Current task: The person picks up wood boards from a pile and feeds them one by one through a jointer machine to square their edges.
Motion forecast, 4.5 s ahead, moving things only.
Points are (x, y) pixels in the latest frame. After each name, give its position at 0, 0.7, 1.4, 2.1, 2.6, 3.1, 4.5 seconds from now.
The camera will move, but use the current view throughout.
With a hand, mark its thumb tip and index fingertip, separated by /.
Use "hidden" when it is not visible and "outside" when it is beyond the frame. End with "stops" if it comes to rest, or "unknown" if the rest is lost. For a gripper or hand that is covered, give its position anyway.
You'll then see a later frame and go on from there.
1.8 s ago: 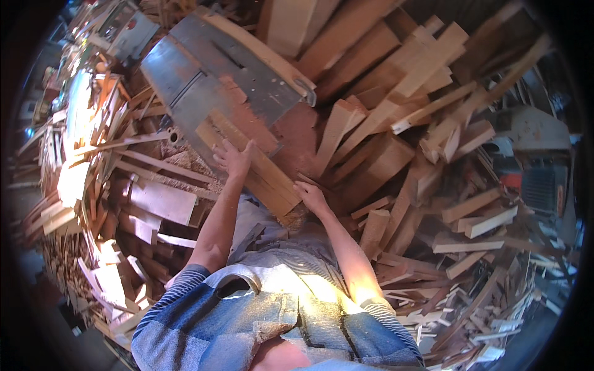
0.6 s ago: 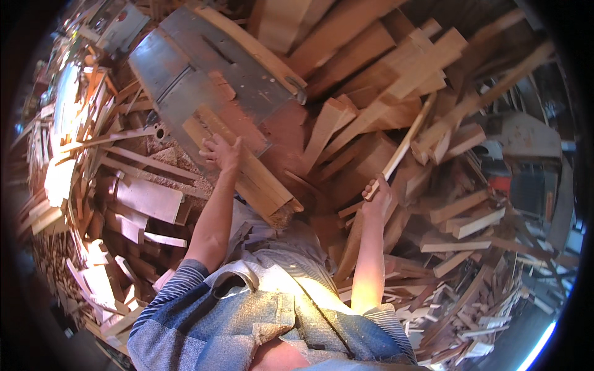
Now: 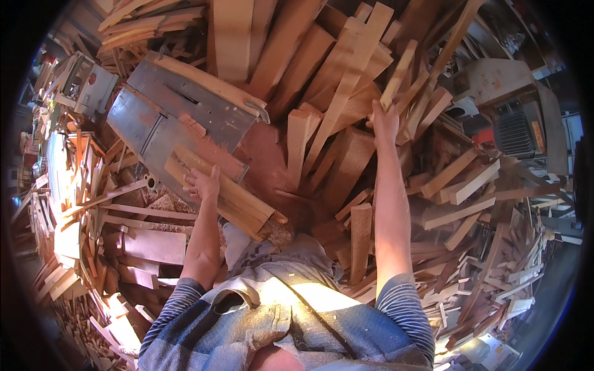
wide cracked wooden board: (221, 193) (221, 193) (221, 193) (221, 193) (220, 187) (220, 190) (239, 183)
thin pale wooden slat: (397, 76) (386, 88) stops
straight narrow wooden batten: (418, 107) (417, 112) (386, 119) (233, 110) (225, 104) stops
left hand: (216, 168)/(190, 170) (218, 170)/(194, 172) (222, 167)/(197, 170) (225, 174)/(201, 176) (220, 191)/(205, 192) (216, 191)/(206, 196) (217, 167)/(217, 172)
right hand: (377, 106)/(382, 108) (406, 132)/(406, 128) (361, 197)/(366, 171) (277, 136)/(278, 135) (296, 170)/(296, 172) (280, 216)/(279, 216) (306, 211)/(302, 204)

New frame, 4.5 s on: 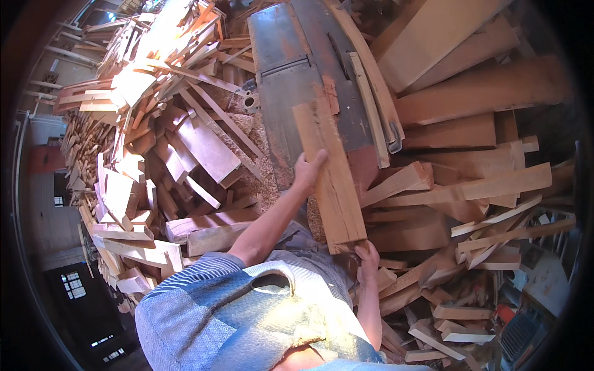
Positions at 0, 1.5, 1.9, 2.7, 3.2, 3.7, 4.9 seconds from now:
wide cracked wooden board: (330, 178) (363, 132) (359, 129) (364, 126) (366, 121) (366, 118) (363, 105)
left hand: (326, 153)/(320, 153) (355, 108)/(349, 109) (350, 107)/(344, 108) (356, 105)/(347, 106) (357, 104)/(345, 103) (356, 99)/(348, 100) (373, 176)/(362, 148)
right hand: (358, 248)/(359, 239) (385, 195)/(384, 191) (385, 194)/(388, 190) (396, 188)/(391, 170) (397, 186)/(392, 166) (395, 179)/(391, 163) (395, 165)/(391, 150)

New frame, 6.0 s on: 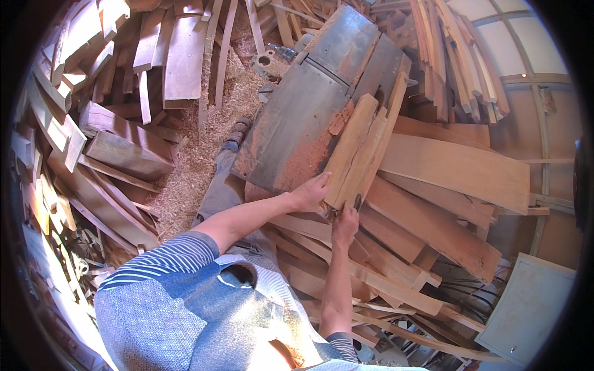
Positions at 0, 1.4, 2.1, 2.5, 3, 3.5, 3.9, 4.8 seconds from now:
wide cracked wooden board: (355, 153) (357, 145) (359, 142) (360, 140) (360, 135) (363, 131) (364, 128) (365, 122)
left hand: (322, 208)/(329, 188) (325, 199)/(333, 179) (328, 193)/(335, 174) (329, 192)/(336, 172) (330, 189)/(337, 169) (331, 185)/(338, 165) (333, 181)/(341, 161) (336, 175)/(345, 154)
right hand: (339, 214)/(346, 201) (345, 204)/(350, 192) (347, 199)/(352, 188) (347, 197)/(353, 186) (349, 193)/(354, 182) (350, 190)/(356, 179) (351, 187)/(358, 176) (354, 182)/(360, 170)

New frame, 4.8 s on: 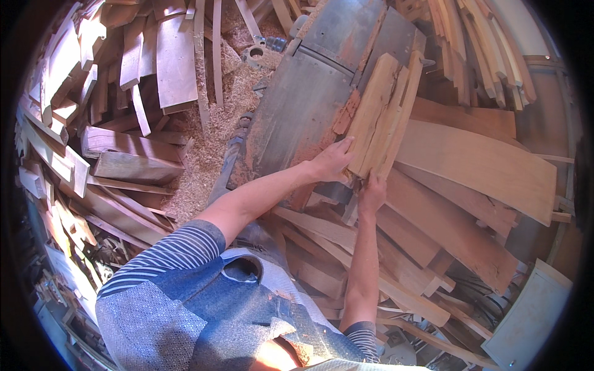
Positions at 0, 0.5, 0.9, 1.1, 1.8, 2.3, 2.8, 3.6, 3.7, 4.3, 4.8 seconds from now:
wide cracked wooden board: (376, 115) (377, 111) (377, 107) (378, 105) (380, 99) (382, 96) (382, 92) (383, 87) (384, 86) (385, 81) (387, 76)
rough sawn wooden strip: (395, 121) (394, 116) (394, 112) (394, 110) (396, 105) (397, 102) (398, 98) (398, 93) (398, 92) (400, 88) (401, 82)
left hand: (344, 178)/(353, 154) (346, 173)/(356, 149) (348, 169)/(356, 146) (349, 167)/(356, 145) (352, 160)/(358, 138) (354, 155)/(362, 131) (356, 151)/(362, 127) (358, 146)/(365, 121) (358, 145)/(365, 120) (362, 139)/(368, 114) (364, 132)/(370, 107)
right hand: (366, 182)/(372, 169) (367, 177)/(373, 164) (370, 174)/(375, 161) (371, 172)/(376, 160) (372, 166)/(379, 153) (375, 161)/(380, 149) (376, 158)/(382, 145) (377, 151)/(384, 139) (377, 151)/(384, 138) (381, 145)/(387, 132) (384, 140)/(389, 126)

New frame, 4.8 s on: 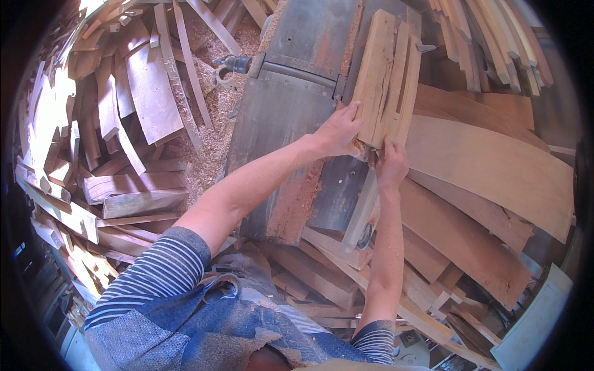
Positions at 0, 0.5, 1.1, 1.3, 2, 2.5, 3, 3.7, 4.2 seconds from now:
wide cracked wooden board: (377, 76) (377, 70) (380, 64) (379, 61) (385, 34) (369, 7) (368, 3) (278, 26) (218, 196)
rough sawn wooden strip: (395, 82) (396, 76) (398, 71) (398, 68) (403, 42) (402, 30) (442, 79) (396, 361) (383, 354)
left hand: (356, 150)/(360, 120) (358, 143)/(362, 113) (360, 135)/(365, 104) (361, 132)/(366, 101) (369, 93)/(372, 70) (361, 44)/(353, 33) (363, 37)/(349, 18) (211, 72)/(248, 67) (216, 225)/(222, 194)
right hand: (382, 152)/(386, 136) (383, 145)/(387, 130) (387, 137)/(390, 123) (387, 135)/(390, 119) (401, 98)/(400, 83) (405, 57)/(415, 65) (468, 131)/(455, 132) (347, 360)/(350, 347) (334, 362)/(340, 351)

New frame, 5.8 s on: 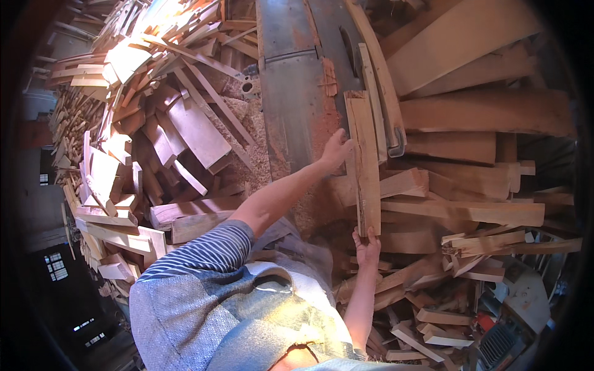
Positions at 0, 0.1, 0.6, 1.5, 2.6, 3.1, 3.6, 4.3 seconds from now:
wide cracked wooden board: (364, 162) (369, 165) (377, 150) (377, 128) (373, 117) (374, 114) (372, 110) (375, 108)
left hand: (355, 145)/(354, 131) (365, 151)/(364, 142) (369, 132)/(369, 124) (369, 110)/(367, 105) (366, 100)/(364, 96) (366, 97)/(363, 91) (364, 96)/(363, 90) (367, 109)/(365, 104)
right hand: (372, 229)/(370, 224) (375, 231)/(372, 227) (386, 212)/(378, 213) (386, 188)/(379, 190) (385, 176)/(378, 177) (384, 174)/(379, 174) (384, 170)/(378, 171) (383, 165)/(378, 165)

